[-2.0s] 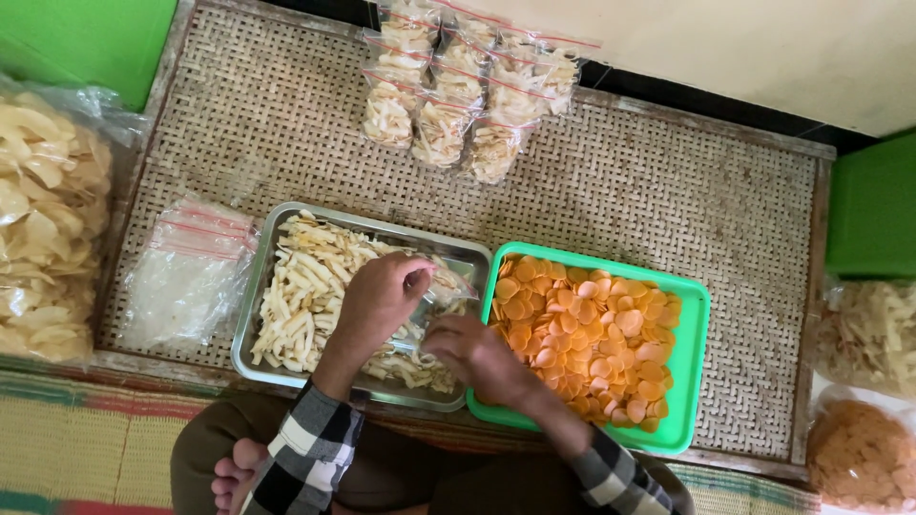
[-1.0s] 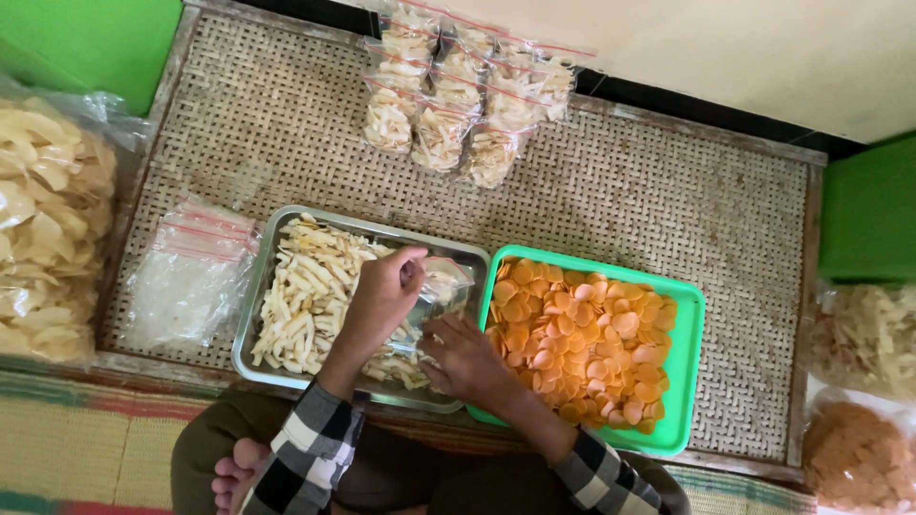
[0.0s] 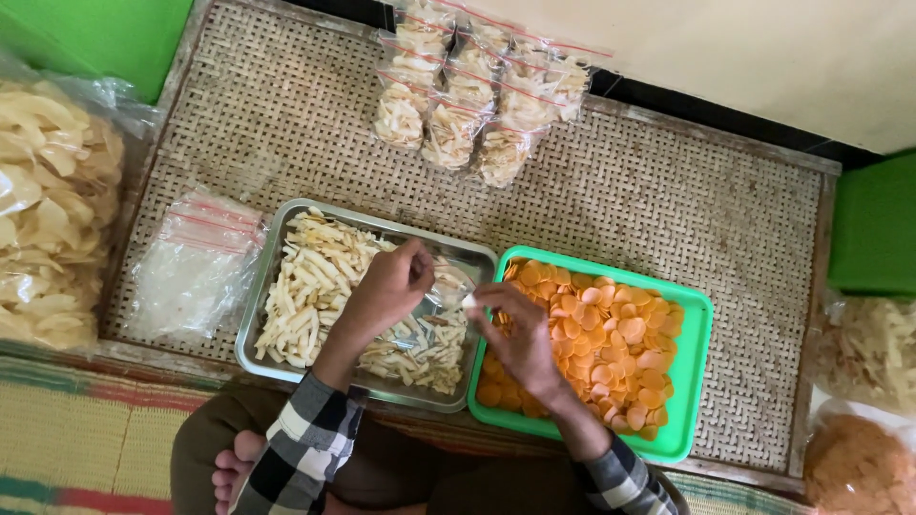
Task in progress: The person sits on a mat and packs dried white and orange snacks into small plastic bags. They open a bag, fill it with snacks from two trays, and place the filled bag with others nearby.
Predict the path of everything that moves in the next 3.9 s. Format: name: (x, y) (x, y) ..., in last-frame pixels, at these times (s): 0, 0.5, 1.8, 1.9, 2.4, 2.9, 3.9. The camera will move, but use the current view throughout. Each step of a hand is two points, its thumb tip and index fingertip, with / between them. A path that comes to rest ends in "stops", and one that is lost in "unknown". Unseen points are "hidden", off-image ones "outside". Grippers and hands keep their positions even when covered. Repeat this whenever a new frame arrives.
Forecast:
left hand: (433, 273)/(433, 271) (445, 286)/(447, 279) (433, 273)/(434, 266) (432, 271)/(434, 264) (447, 281)/(445, 278) (449, 286)/(447, 286) (432, 269)/(432, 265)
right hand: (465, 317)/(469, 309) (463, 302)/(469, 295) (440, 349)/(440, 351) (436, 352)/(438, 351) (470, 300)/(470, 299) (467, 296)/(468, 294) (486, 294)/(479, 288)

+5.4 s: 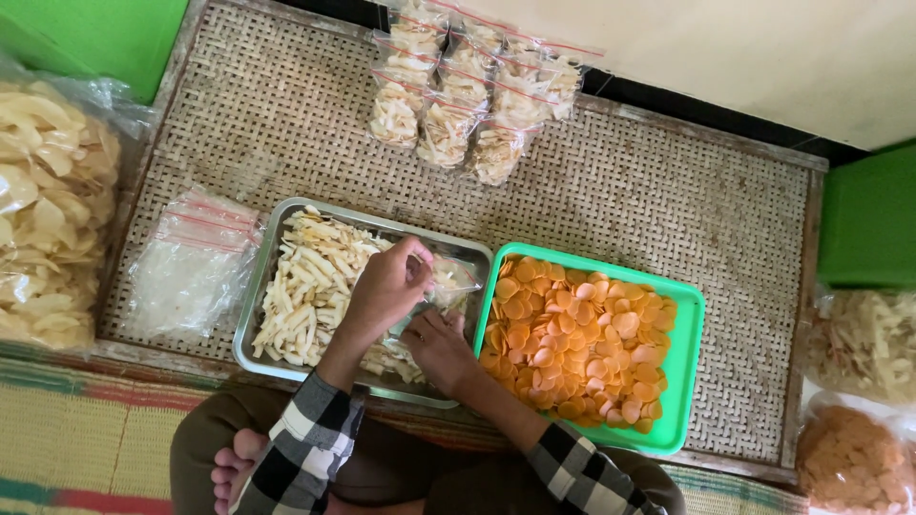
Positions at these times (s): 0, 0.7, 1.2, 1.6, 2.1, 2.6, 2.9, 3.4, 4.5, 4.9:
pinch of white snack sticks: hidden (479, 281) (460, 291) (458, 294) hidden hidden hidden hidden hidden hidden
left hand: (429, 267)/(432, 261) (436, 279)/(436, 273) (444, 280)/(443, 276) (443, 281)/(443, 277) (443, 281)/(443, 280) (429, 269)/(430, 267) (431, 264)/(432, 259) (434, 270)/(438, 266) (444, 281)/(451, 275) (446, 282)/(452, 278)
right hand: (413, 345)/(409, 342) (470, 292)/(475, 292) (460, 295)/(468, 294) (461, 296)/(469, 293) (467, 289)/(471, 291) (441, 332)/(438, 326) (435, 364)/(432, 356) (444, 360)/(439, 353) (470, 301)/(469, 290) (471, 299)/(467, 290)

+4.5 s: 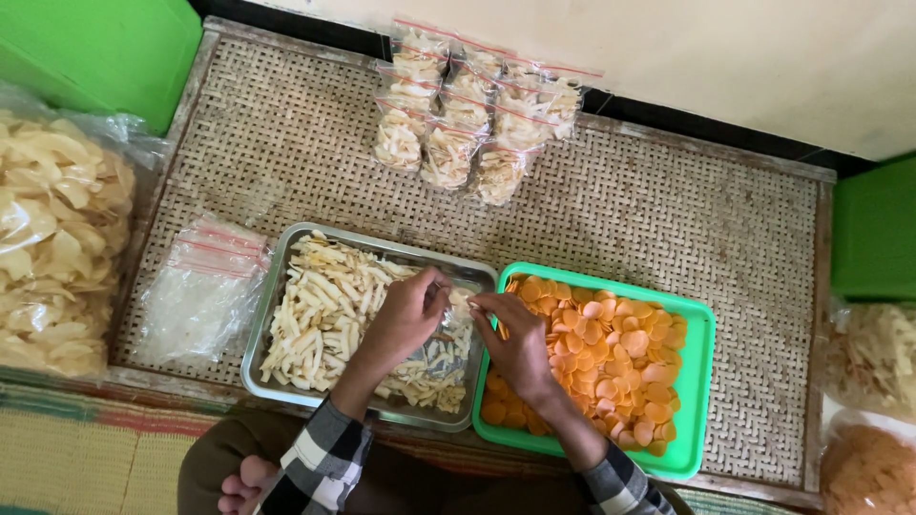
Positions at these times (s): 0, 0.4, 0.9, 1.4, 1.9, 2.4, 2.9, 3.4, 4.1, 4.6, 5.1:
left hand: (445, 295)/(452, 289) (447, 296)/(453, 292) (442, 294)/(447, 289) (434, 281)/(440, 282) (433, 279)/(439, 280) (436, 282)/(442, 282) (442, 285)/(442, 287) (444, 287)/(442, 289) (449, 302)/(457, 299) stops
right hand: (471, 314)/(469, 303) (471, 312)/(468, 304) (476, 310)/(476, 295) (427, 385)/(420, 363) (409, 381)/(409, 372) (419, 375)/(394, 357) (424, 373)/(405, 354) (428, 361)/(423, 364) (480, 318)/(484, 317) (485, 316)/(483, 313) (483, 321)/(477, 321)

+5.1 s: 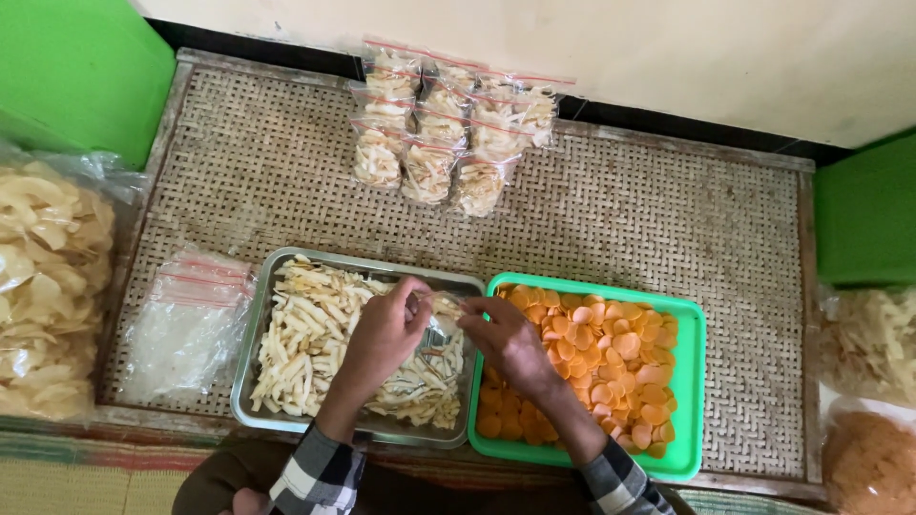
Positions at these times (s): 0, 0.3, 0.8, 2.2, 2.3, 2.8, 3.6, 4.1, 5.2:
right hand: (467, 325)/(461, 325) (463, 320)/(463, 319) (440, 392)/(397, 365) (438, 339)/(444, 315) (433, 342)/(441, 316) (461, 322)/(456, 325) (413, 373)/(409, 376) (425, 366)/(421, 365) (461, 335)/(450, 318)

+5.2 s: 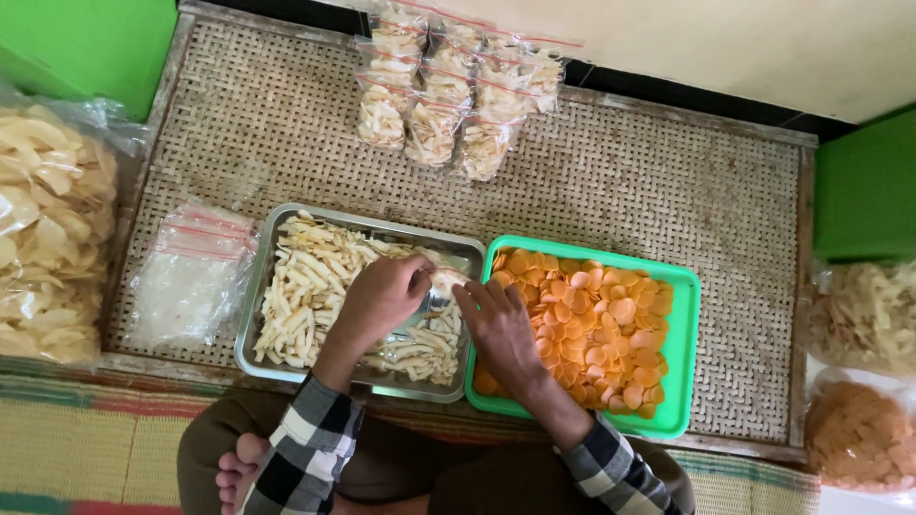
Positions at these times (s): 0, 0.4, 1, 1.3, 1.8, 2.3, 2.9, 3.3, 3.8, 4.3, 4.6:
right hand: (467, 309)/(457, 291) (468, 305)/(459, 306) (455, 305)/(447, 305) (418, 349)/(409, 340) (418, 349)/(406, 341) (426, 341)/(421, 334) (460, 295)/(456, 293) (461, 312)/(458, 293) (472, 295)/(464, 299) (425, 357)/(422, 352) (406, 371)/(394, 357)

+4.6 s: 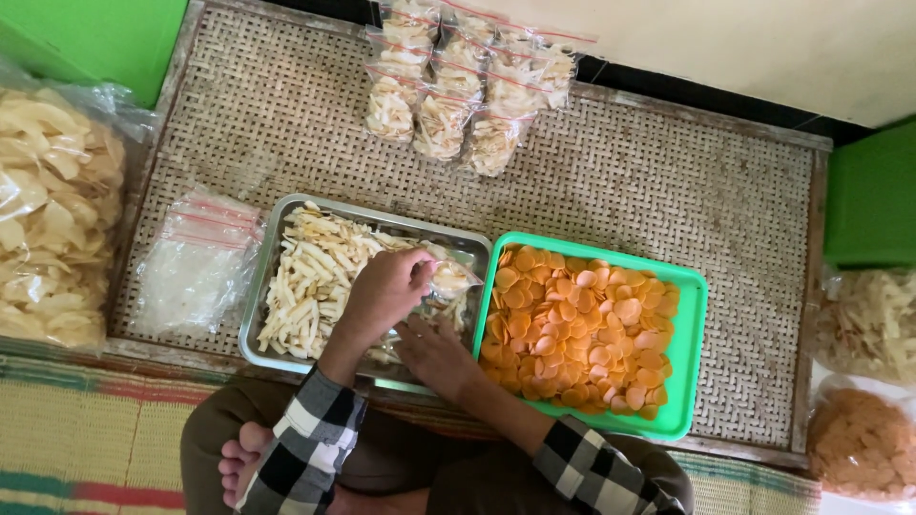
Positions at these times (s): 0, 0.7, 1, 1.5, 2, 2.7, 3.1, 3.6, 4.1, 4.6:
left hand: (430, 268)/(432, 270) (433, 274)/(433, 281) (437, 276)/(438, 283) (432, 271)/(430, 277) (431, 272)/(427, 281) (431, 276)/(430, 282) (425, 281)/(433, 279) (427, 287)/(433, 284) (426, 288)/(434, 287) (430, 274)/(420, 288)
right hand: (411, 361)/(400, 346) (459, 319)/(450, 312) (464, 295)/(458, 284) (425, 358)/(407, 346) (413, 361)/(402, 348) (428, 342)/(428, 342) (470, 291)/(471, 283) (461, 301)/(458, 301) (454, 294)/(454, 295) (422, 366)/(414, 356)

